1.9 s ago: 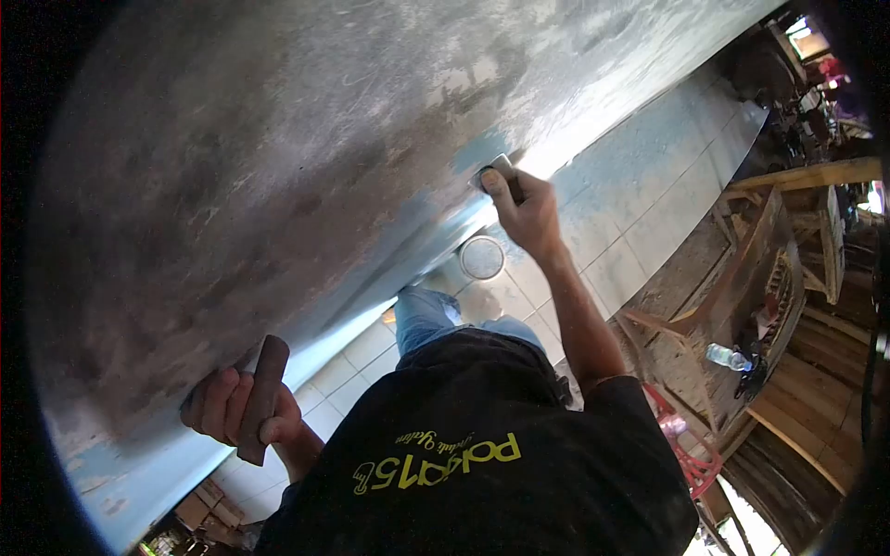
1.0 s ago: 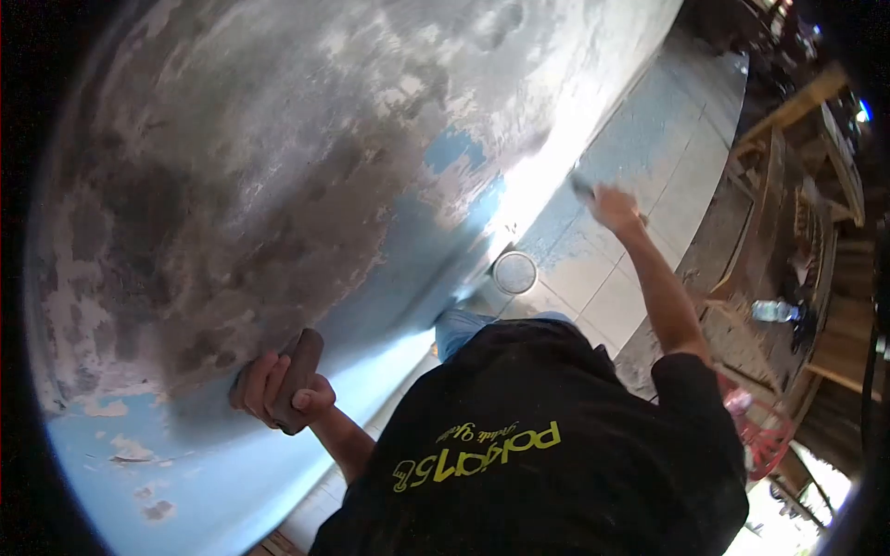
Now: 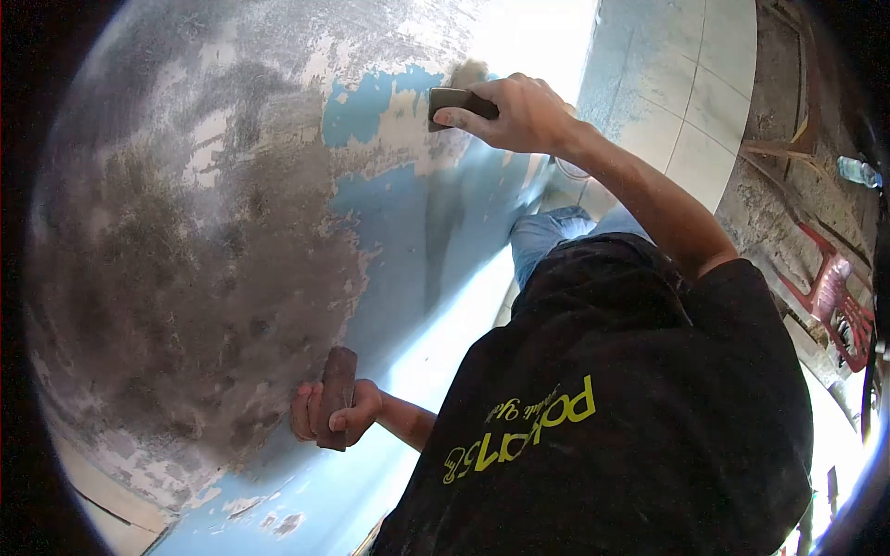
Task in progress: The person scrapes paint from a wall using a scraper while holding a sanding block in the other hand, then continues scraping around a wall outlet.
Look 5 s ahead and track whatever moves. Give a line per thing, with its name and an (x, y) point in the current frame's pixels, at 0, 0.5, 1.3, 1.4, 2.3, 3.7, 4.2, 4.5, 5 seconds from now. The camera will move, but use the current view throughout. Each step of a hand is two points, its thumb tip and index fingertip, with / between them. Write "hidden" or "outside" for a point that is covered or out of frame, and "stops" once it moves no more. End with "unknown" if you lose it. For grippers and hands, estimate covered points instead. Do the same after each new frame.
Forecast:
metal paint scraper: (466, 104) (432, 80) (480, 93) (478, 91) (476, 83) (468, 99) (465, 88) (463, 75) (456, 96)
right hand: (445, 121)/(469, 113) (403, 96)/(435, 105) (464, 100)/(494, 125) (459, 97)/(492, 125) (449, 89)/(472, 101) (445, 99)/(465, 127) (437, 97)/(461, 113) (441, 95)/(466, 82) (430, 99)/(445, 107)

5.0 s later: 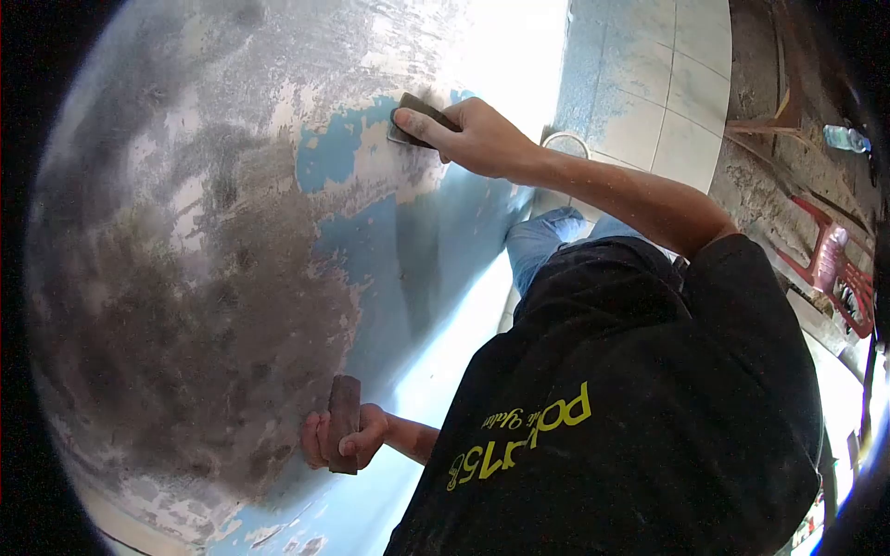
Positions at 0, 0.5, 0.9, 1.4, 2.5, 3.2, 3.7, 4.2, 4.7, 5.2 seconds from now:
metal paint scraper: (428, 120) (557, 117) (444, 109) (442, 95) (429, 110) (423, 110) (421, 92) (552, 145) (437, 130) (438, 116)
brown sandpaper roll: (343, 424) (348, 405) (379, 349) (371, 344) hidden hidden hidden hidden hidden hidden
left hand: (343, 456)/(324, 421) (355, 431)/(333, 394) (375, 358)/(357, 330) (376, 355)/(358, 325) unknown
right hand: (402, 128)/(420, 131) (541, 106)/(558, 102) (440, 117)/(451, 129) (423, 113)/(451, 107) (405, 126)/(423, 126) (399, 125)/(426, 132) (401, 116)/(430, 99) (554, 144)/(558, 137) (441, 140)/(453, 157) (428, 129)/(445, 119)

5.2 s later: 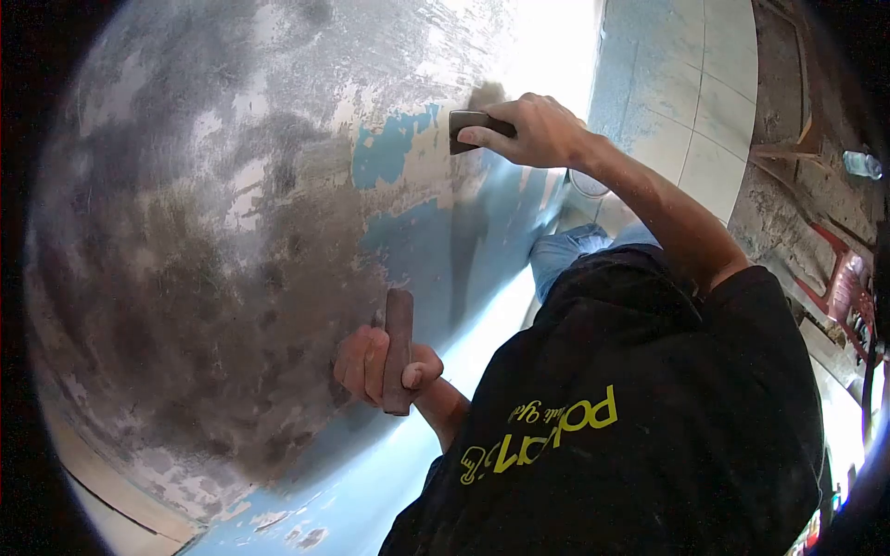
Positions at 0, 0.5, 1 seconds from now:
metal paint scraper: (481, 126) (491, 140) (612, 148)
right hand: (472, 139)/(487, 131) (483, 147)/(486, 154) (621, 163)/(625, 155)

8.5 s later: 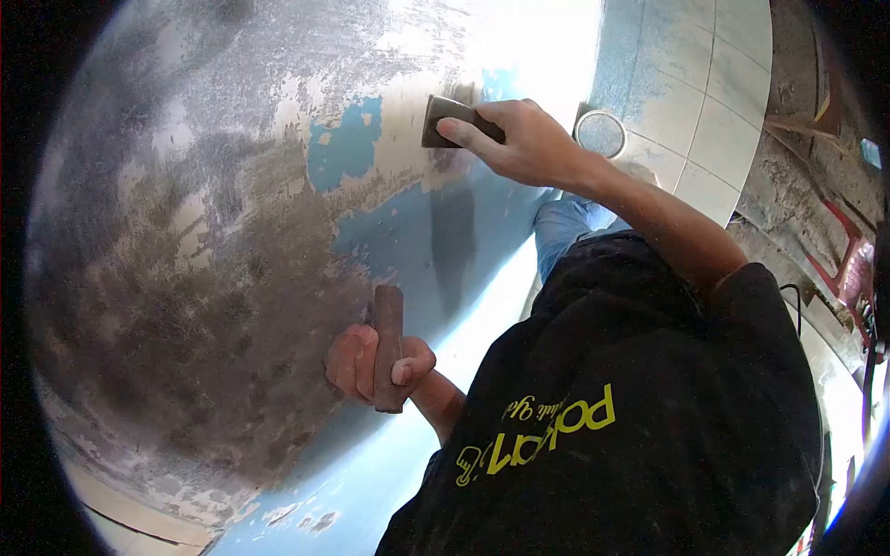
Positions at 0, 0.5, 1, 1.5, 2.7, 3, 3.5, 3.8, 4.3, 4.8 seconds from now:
metal paint scraper: (464, 121) (455, 113) (437, 105) (599, 102) (422, 127) (411, 139) (407, 133) (402, 136) (401, 139) (396, 123)
right hand: (449, 135)/(472, 141) (436, 133)/(467, 119) (416, 120)/(443, 106) (591, 109)/(592, 114) (395, 151)/(431, 141) (377, 163)/(414, 162) (374, 164)/(415, 150) (369, 167)/(415, 151) (364, 165)/(411, 161) (370, 155)/(413, 116)

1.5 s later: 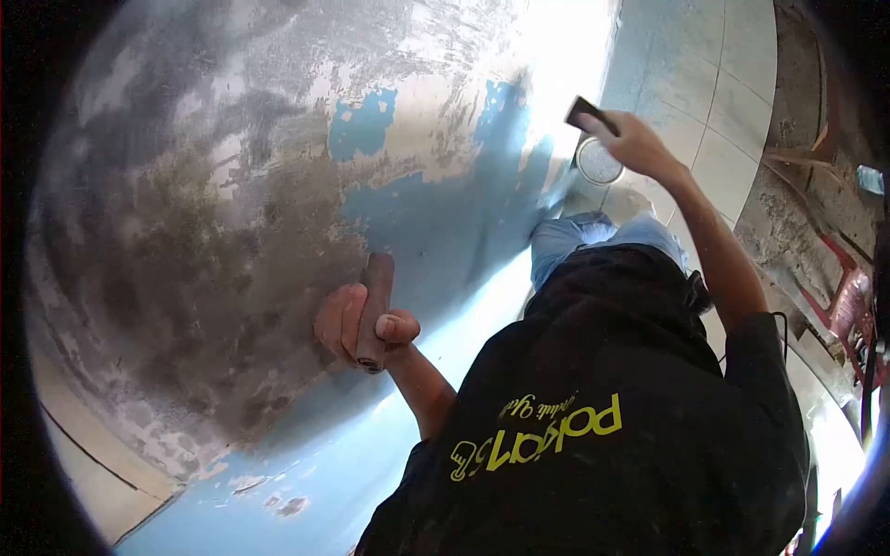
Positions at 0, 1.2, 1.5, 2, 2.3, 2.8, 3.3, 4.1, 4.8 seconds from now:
metal paint scraper: (594, 118) (431, 120) (420, 127) (418, 122) (413, 123) (412, 126) (409, 111) (406, 109) (292, 132)
brown sandpaper roll: (375, 313) (376, 321) (372, 323) (371, 326) (369, 329) (371, 330) (371, 331) (362, 336) (364, 341)
left hand: (369, 329)/(353, 293) (391, 348)/(373, 307) (384, 355)/(364, 312) (379, 350)/(362, 303) (380, 361)/(361, 314) (380, 364)/(358, 317) (379, 366)/(358, 318) (371, 371)/(356, 324) (377, 376)/(359, 332)
right hand: (585, 123)/(587, 130) (405, 136)/(437, 136) (389, 141)/(421, 151) (386, 142)/(423, 140) (382, 144)/(422, 141) (379, 141)/(418, 149) (385, 133)/(424, 109) (381, 139)/(426, 117) (255, 187)/(335, 146)

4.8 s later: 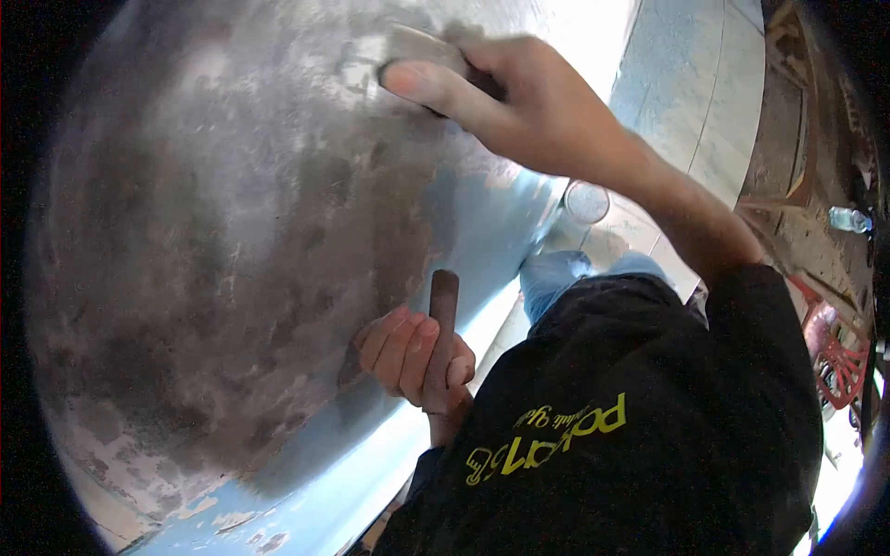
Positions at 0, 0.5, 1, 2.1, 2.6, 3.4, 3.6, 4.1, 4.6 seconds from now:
metal paint scraper: (445, 69) (709, 199) (648, 185) (528, 107) (537, 102) (531, 103) (530, 107) (588, 71) (573, 127)
brown sandpaper roll: (439, 341) (449, 321) (463, 335) (422, 354) (419, 339) stops
left hand: (455, 382)/(432, 329) (465, 344)/(436, 308) (469, 330)/(451, 309) (422, 367)/(403, 329) (416, 352)/(394, 318) (413, 348)/(391, 313) (415, 349)/(395, 313) (424, 359)/(394, 324) (422, 354)/(395, 323)
right hand: (398, 105)/(461, 109) (715, 214)/(714, 206) (657, 192)/(649, 189) (522, 111)/(522, 123) (530, 106)/(539, 103) (520, 108)/(527, 112) (524, 98)/(514, 130) (586, 75)/(581, 78) (570, 132)/(571, 143)

